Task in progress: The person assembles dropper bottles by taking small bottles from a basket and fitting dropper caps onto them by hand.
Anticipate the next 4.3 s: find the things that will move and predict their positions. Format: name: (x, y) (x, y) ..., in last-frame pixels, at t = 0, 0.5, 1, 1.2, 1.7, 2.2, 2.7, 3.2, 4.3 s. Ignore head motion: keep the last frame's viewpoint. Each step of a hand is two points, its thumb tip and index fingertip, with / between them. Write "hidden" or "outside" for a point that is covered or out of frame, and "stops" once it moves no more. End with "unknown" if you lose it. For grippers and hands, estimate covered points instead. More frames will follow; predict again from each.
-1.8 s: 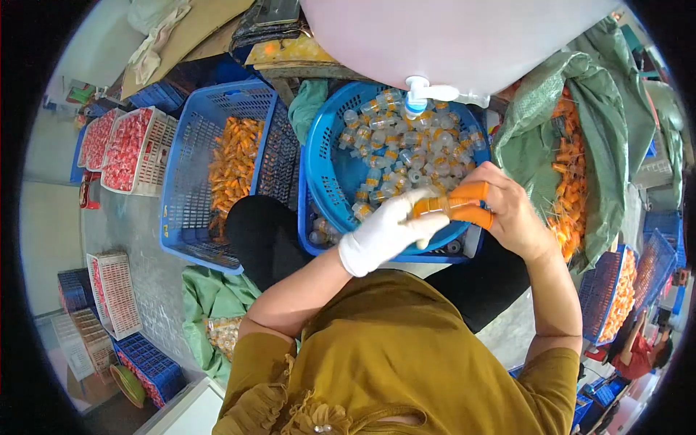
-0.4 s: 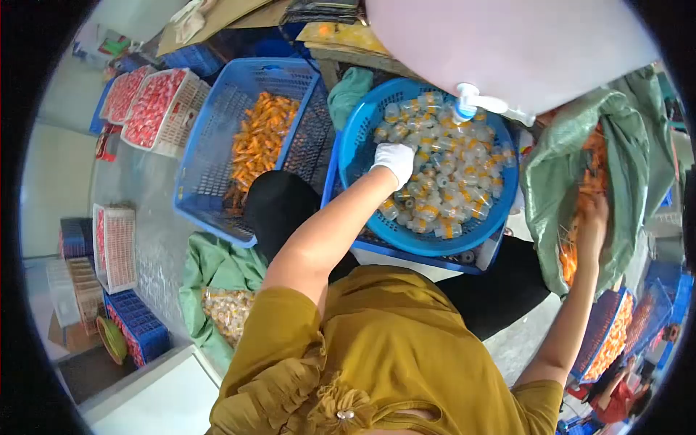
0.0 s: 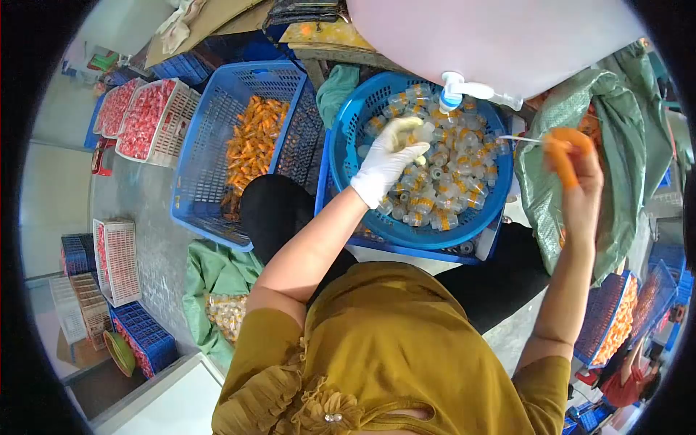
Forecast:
small clear bottle with orange label: (416, 135) (432, 122) (432, 123) (433, 122) (431, 175) (457, 202) (445, 218) (282, 133) hidden
orange dropper cap: (558, 145) (441, 85) (452, 80) (457, 84) (493, 169) (487, 201) (472, 223) (298, 112) hidden
left hand: (425, 144)/(422, 127) (439, 134)/(428, 105) (442, 133)/(430, 105) (442, 134)/(430, 108) (431, 175)/(441, 173) (464, 220)/(469, 191) (451, 233)/(455, 222) (315, 140)/(292, 121) (435, 149)/(432, 123)
right hand: (553, 151)/(554, 133) (446, 91)/(445, 69) (455, 90)/(449, 72) (455, 100)/(454, 73) (497, 176)/(496, 157) (488, 207)/(485, 200) (471, 235)/(472, 218) (542, 173)/(547, 154) (498, 139)/(505, 109)

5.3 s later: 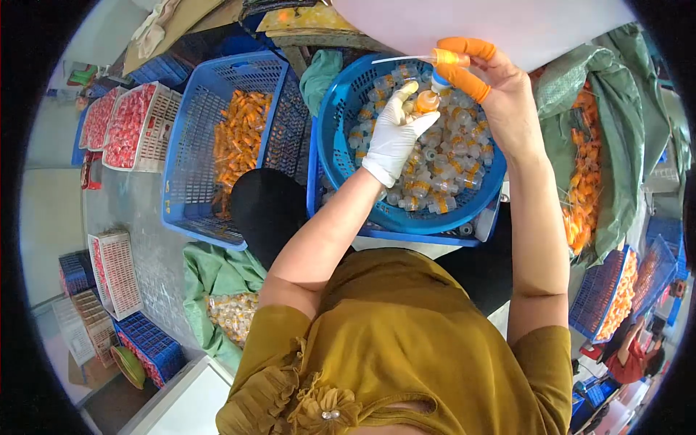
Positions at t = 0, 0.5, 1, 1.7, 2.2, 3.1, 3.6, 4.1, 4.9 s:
small clear bottle with orange label: (426, 102) (415, 152) (447, 171) (455, 219) (470, 209) hidden hidden hidden hidden
orange dropper cap: (449, 59) (503, 135) (542, 153) (484, 222) (497, 212) hidden hidden hidden hidden
small clear bottle with orange label: hidden hidden hidden hidden hidden hidden (408, 120) (423, 103) (418, 109)
orange dropper cap: hidden hidden hidden hidden hidden hidden (540, 120) (429, 62) (441, 93)
left hand: (438, 115)/(422, 87) (418, 150)/(424, 150) (438, 153)/(459, 171) (462, 218)/(477, 221) (466, 222)/(473, 192) (372, 127)/(372, 123) (424, 127)/(417, 110) (434, 118)/(421, 88) (438, 118)/(426, 97)
right hand: (447, 70)/(445, 48) (499, 146)/(502, 131) (535, 168)/(537, 149) (496, 204)/(475, 219) (492, 224)/(492, 206) (575, 143)/(578, 135) (542, 129)/(542, 108) (432, 68)/(427, 47) (448, 106)/(445, 78)

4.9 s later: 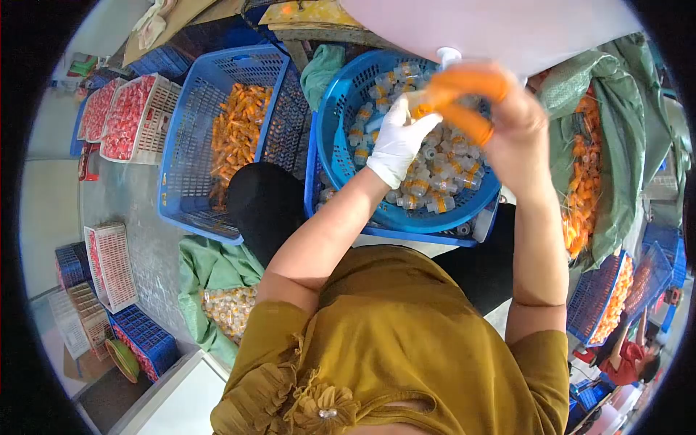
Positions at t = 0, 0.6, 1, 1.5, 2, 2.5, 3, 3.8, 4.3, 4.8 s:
small clear bottle with orange label: (420, 108) (450, 193) (449, 203) hidden hidden hidden hidden hidden hidden hidden
orange dropper cap: (446, 92) (481, 186) (476, 205) hidden hidden hidden hidden hidden hidden hidden
small clear bottle with orange label: hidden hidden hidden hidden hidden (422, 103) (426, 99) (404, 128) (439, 158) (456, 167)
orange dropper cap: hidden hidden hidden hidden (588, 147) (498, 53) (452, 54) (492, 126) (533, 157) (564, 177)
left hand: (440, 117)/(428, 96) (451, 174)/(465, 191) (441, 198)/(463, 185) (321, 112)/(312, 97) (401, 131)/(390, 121) (429, 117)/(425, 94) (438, 113)/(425, 85) (416, 133)/(418, 125) (433, 148)/(455, 162) (455, 164)/(473, 176)
right hand: (453, 106)/(451, 77) (486, 192)/(483, 174) (497, 192)/(463, 195) (582, 135)/(583, 136) (584, 146)/(584, 141) (487, 74)/(487, 36) (453, 61)/(444, 42) (488, 138)/(484, 118) (520, 171)/(524, 150) (549, 190)/(558, 164)

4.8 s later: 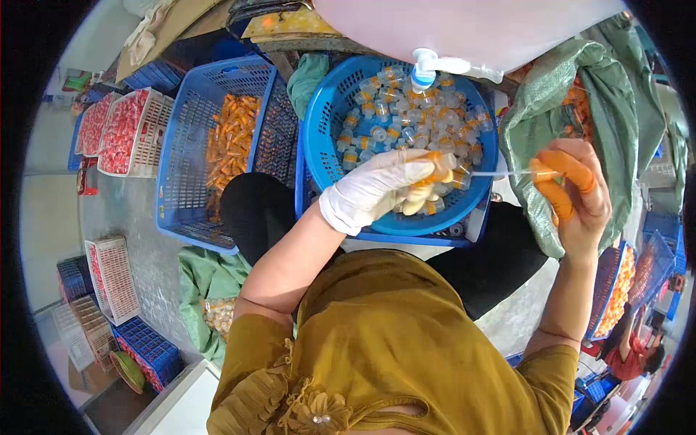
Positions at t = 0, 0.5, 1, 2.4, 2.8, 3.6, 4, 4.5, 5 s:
small clear bottle with orange label: (434, 169) (456, 204) (352, 155) hidden hidden hidden hidden hidden hidden
orange dropper cap: (546, 171) (487, 203) (379, 139) hidden hidden hidden hidden hidden hidden
small clear bottle with orange label: hidden hidden hidden (400, 110) (407, 106) (395, 115) (418, 168) (437, 202) (443, 210)
orange dropper cap: hidden hidden hidden (455, 55) (412, 52) (416, 105) (450, 159) (463, 195) (468, 212)
white tap lever: (455, 65) (455, 65) (455, 65) hidden (438, 59) (453, 65) stops
left hand: (431, 165)/(453, 176) (468, 223)/(474, 197) (361, 168)/(356, 139) (410, 119)/(406, 97) (412, 120)/(406, 96) (411, 125)/(404, 109) (409, 161)/(429, 167) (437, 205)/(442, 177) (431, 215)/(446, 191)
right hand: (531, 185)/(539, 158) (486, 206)/(487, 194) (510, 162)/(490, 158) (454, 78)/(457, 35) (411, 66)/(403, 47) (425, 112)/(422, 87) (458, 166)/(454, 149) (458, 194)/(457, 195) (459, 217)/(451, 212)

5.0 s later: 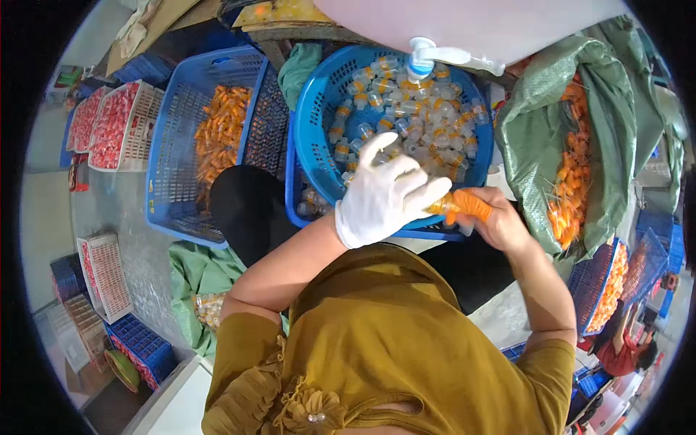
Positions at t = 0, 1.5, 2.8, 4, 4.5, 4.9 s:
small clear bottle with orange label: hidden (395, 102) (393, 115) (257, 127) hidden hidden
orange dropper cap: hidden (499, 92) (424, 112) (273, 104) hidden hidden
left hand: (427, 208)/(442, 184) (397, 112)/(399, 92) (406, 119)/(402, 104) (286, 131)/(260, 112) (354, 146)/(361, 136) (394, 119)/(391, 100)
right hand: (455, 211)/(447, 205) (498, 107)/(505, 77) (438, 123)/(434, 104) (521, 170)/(502, 166) (567, 190)/(567, 179) (551, 134)/(551, 115)

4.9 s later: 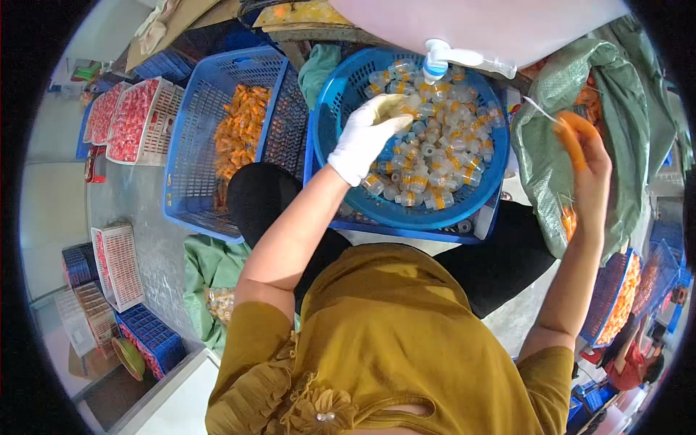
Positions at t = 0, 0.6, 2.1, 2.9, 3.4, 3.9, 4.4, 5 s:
small clear bottle with orange label: (398, 110) (419, 96) (440, 183) (428, 185) hidden hidden hidden hidden
orange dropper cap: (565, 129) (443, 40) (474, 179) (453, 185) hidden hidden hidden hidden
orange dropper cap: hidden hidden hidden hidden hidden (590, 154) (481, 74) (425, 49)
left hand: (410, 119)/(407, 101) (428, 111)/(418, 81) (455, 193)/(462, 187) (415, 192)/(426, 165) (359, 121)/(351, 106) (378, 128)/(373, 117) (420, 113)/(417, 91) (432, 108)/(417, 78)
right hand: (564, 137)/(564, 117) (442, 53)/(434, 34) (476, 188)/(475, 173) (482, 200)/(480, 180) (584, 163)/(589, 139) (586, 156)/(590, 148) (467, 93)/(478, 59) (425, 59)/(420, 41)

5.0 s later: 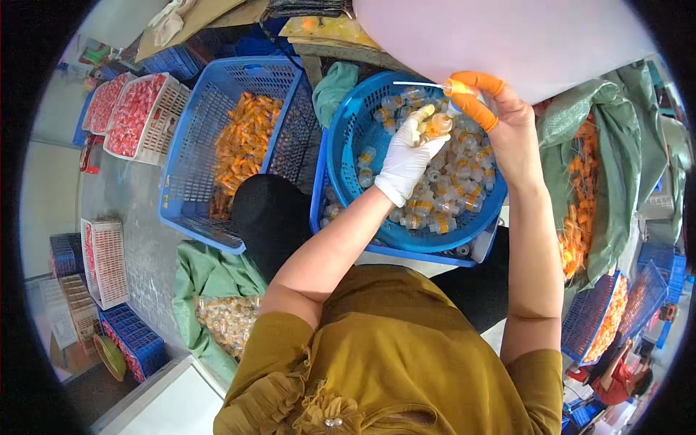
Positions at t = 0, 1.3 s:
small clear bottle with orange label: (436, 126) (473, 213)
orange dropper cap: (460, 88) (513, 214)
left hand: (449, 139)/(436, 108) (481, 220)/(491, 217)
right hand: (459, 98)/(456, 79) (507, 222)/(510, 207)

